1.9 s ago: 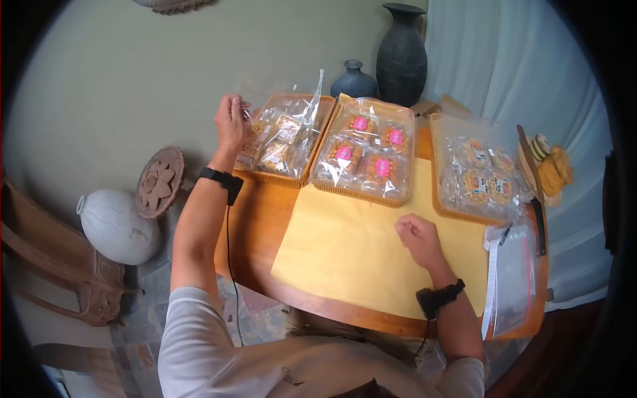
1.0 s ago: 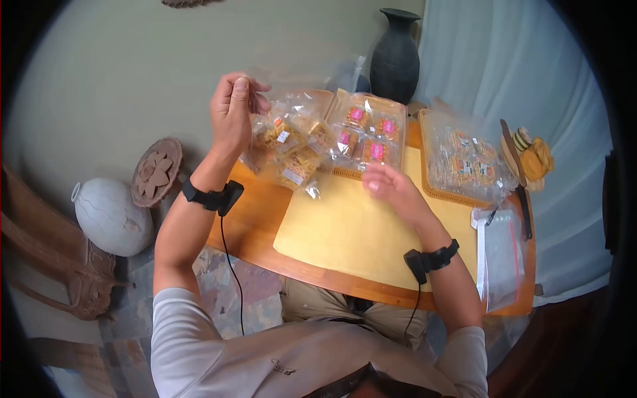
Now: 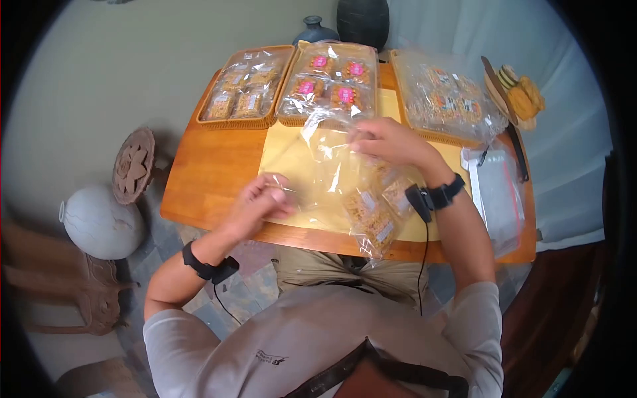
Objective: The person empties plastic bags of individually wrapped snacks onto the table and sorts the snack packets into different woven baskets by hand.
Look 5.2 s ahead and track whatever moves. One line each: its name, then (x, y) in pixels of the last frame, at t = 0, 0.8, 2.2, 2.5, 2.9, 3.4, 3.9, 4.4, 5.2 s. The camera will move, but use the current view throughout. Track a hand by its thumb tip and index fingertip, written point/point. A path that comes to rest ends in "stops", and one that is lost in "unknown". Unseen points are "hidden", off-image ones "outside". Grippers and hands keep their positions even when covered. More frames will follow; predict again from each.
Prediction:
clear plastic bag of wrapped snacks: (353, 189) (322, 191) (300, 187) stops
clear plastic bag of wrapped snacks: (244, 87) (244, 87) (255, 91) (250, 87) (238, 73) (264, 68) (360, 186) (349, 193) (356, 201)
left hand: (284, 197)/(290, 194) (255, 194)/(253, 201) (237, 65)/(227, 67) (228, 55)/(226, 58) (205, 38)/(204, 40) outside (301, 167)/(301, 160) (294, 201)/(292, 211) (248, 63)/(245, 51)
right hand: (355, 145)/(353, 141) (382, 187)/(382, 159) (353, 182)/(355, 156) unknown

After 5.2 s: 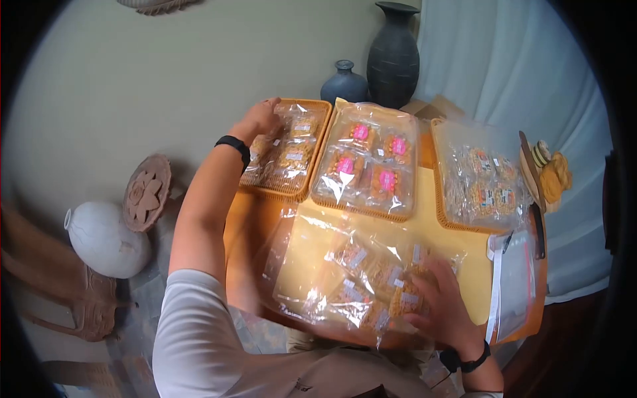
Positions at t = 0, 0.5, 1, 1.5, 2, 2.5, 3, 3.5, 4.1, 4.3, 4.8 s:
clear plastic bag of wrapped snacks: (282, 145) (286, 140) (266, 135) (324, 242) (283, 214) (267, 176) (251, 167) (242, 141) (163, 274) (335, 240) (366, 250)
left hand: (281, 117)/(278, 102) (301, 104)/(284, 107) (271, 66)/(256, 68) (324, 42)/(307, 42) (286, 93)/(269, 94) (278, 117)/(269, 105) (237, 174)/(237, 157) (209, 101)/(218, 96) (182, 146)/(170, 140) (260, 251)/(262, 235) (293, 175)/(299, 161)
right hand: (407, 321)/(417, 283) (404, 310)/(415, 280) (407, 309)/(412, 270) (374, 214)/(377, 159) (320, 194)/(311, 183) (294, 172)/(290, 171) (288, 139)/(282, 141) (289, 85)/(288, 90) (407, 53)/(391, 51) (459, 202)/(445, 182) (440, 270)/(433, 257)

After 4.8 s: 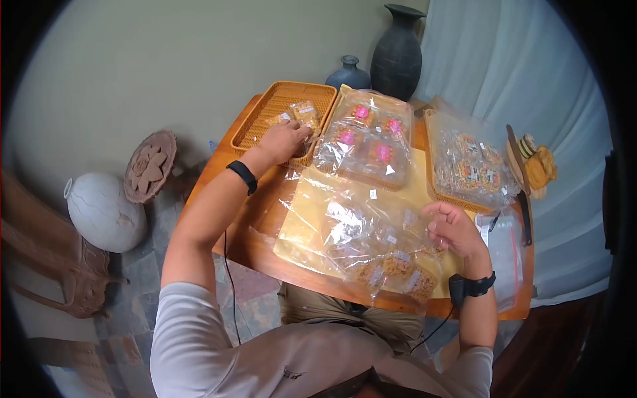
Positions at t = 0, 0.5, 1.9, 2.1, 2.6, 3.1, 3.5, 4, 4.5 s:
clear plastic bag of wrapped snacks: (363, 204) (359, 219) (371, 221) (376, 212) (368, 212) (367, 225) (370, 226) (375, 228) (416, 187)
left hand: (300, 143)/(306, 132) (314, 142)/(307, 143) (333, 199)/(329, 210) (336, 197)/(333, 208) (351, 201)/(359, 204) (339, 202)/(347, 211) (291, 177)/(291, 175) (399, 172)/(401, 168) (388, 130)/(378, 131)
right hand: (430, 226)/(423, 215) (418, 244)/(414, 225) (425, 233)/(431, 204) (430, 222)/(435, 200) (443, 213)/(438, 204) (407, 248)/(401, 236) (427, 274)/(414, 239) (432, 271)/(412, 245) (474, 221)/(468, 218)

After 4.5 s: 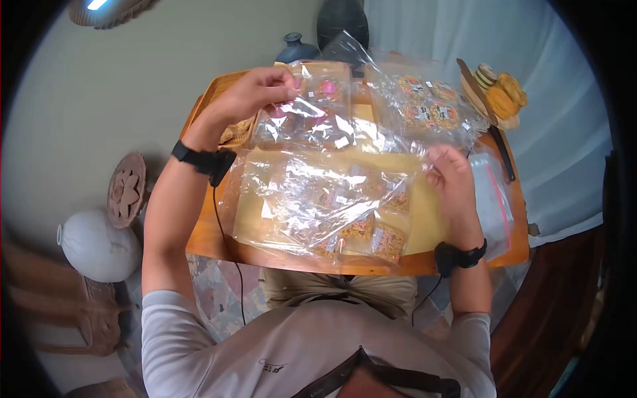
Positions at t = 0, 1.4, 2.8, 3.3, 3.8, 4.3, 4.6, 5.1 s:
clear plastic bag of wrapped snacks: (343, 139) (331, 179) (331, 148) (328, 195) (337, 201) (488, 199) (481, 209) (475, 194)
left hand: (297, 91)/(288, 96) (380, 93)/(366, 94) (294, 125)/(301, 129) (271, 134)/(285, 142) (333, 167)/(323, 165) (291, 160)/(289, 164) (295, 167)/(292, 170) (271, 160)/(271, 160)
right hand: (426, 162)/(419, 160) (380, 138)/(379, 136) (400, 164)/(391, 157) (412, 164)/(399, 162) (383, 173)/(383, 155) (528, 221)/(534, 214) (514, 241)/(521, 236) (397, 231)/(395, 203)

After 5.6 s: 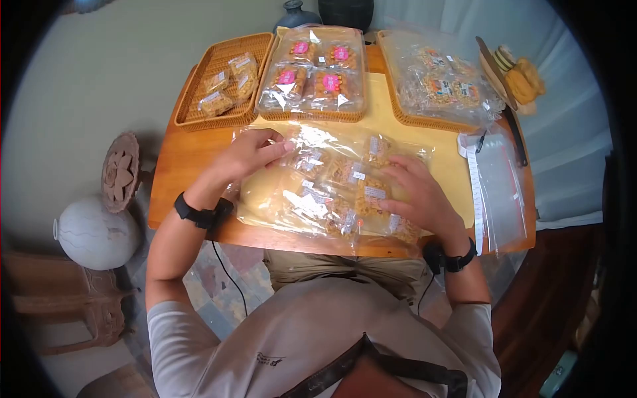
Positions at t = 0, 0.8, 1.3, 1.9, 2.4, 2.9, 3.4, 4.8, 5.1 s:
clear plastic bag of wrapped snacks: (358, 186) (371, 177) (319, 121) (261, 78) (245, 70) (244, 66) (223, 66) (316, 114) (353, 126)
left hand: (291, 147)/(282, 153) (306, 142)/(308, 141) (225, 68)/(236, 66) (236, 94)/(227, 74) (247, 99)/(237, 85) (255, 99)/(233, 66) (203, 45)/(207, 41) (333, 167)/(348, 127) (355, 85)/(361, 72)
right hand: (386, 205)/(387, 171) (435, 158)/(435, 154) (387, 75)/(383, 79) (275, 32)/(273, 34) (248, 15)/(249, 21) (247, 40)/(256, 51) (204, 29)/(213, 35) (381, 92)/(380, 80) (396, 104)/(395, 68)

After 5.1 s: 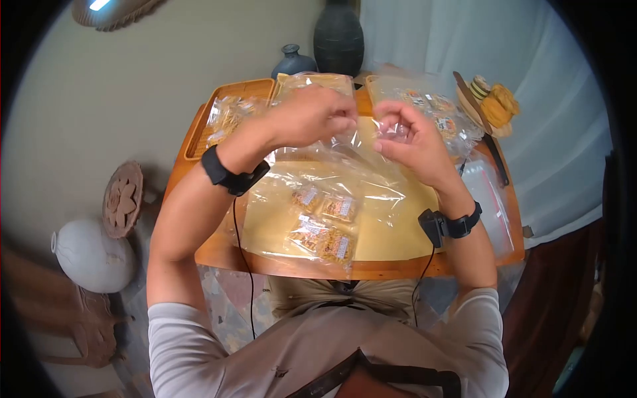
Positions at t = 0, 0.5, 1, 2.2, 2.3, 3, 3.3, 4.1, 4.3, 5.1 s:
clear plastic bag of wrapped snacks: (343, 164) (357, 137) (364, 121) (372, 133) (371, 129) (355, 114) (372, 101) (341, 159) (343, 167) (317, 155)
left hand: (344, 130)/(349, 119) (361, 94)/(349, 94) (367, 60)/(358, 67) (312, 96)/(299, 104) (311, 99)/(298, 105) (284, 61)/(285, 71) (293, 109)/(308, 112) (278, 123)/(278, 135) (292, 146)/(294, 159) (273, 149)/(282, 154)
right hand: (376, 144)/(375, 114) (405, 147)/(404, 142) (406, 163)/(407, 155) (437, 142)/(429, 139) (444, 133)/(432, 131) (425, 149)/(418, 144) (437, 143)/(433, 143) (383, 195)/(382, 196) (372, 199)/(370, 200) (369, 169)/(364, 164)

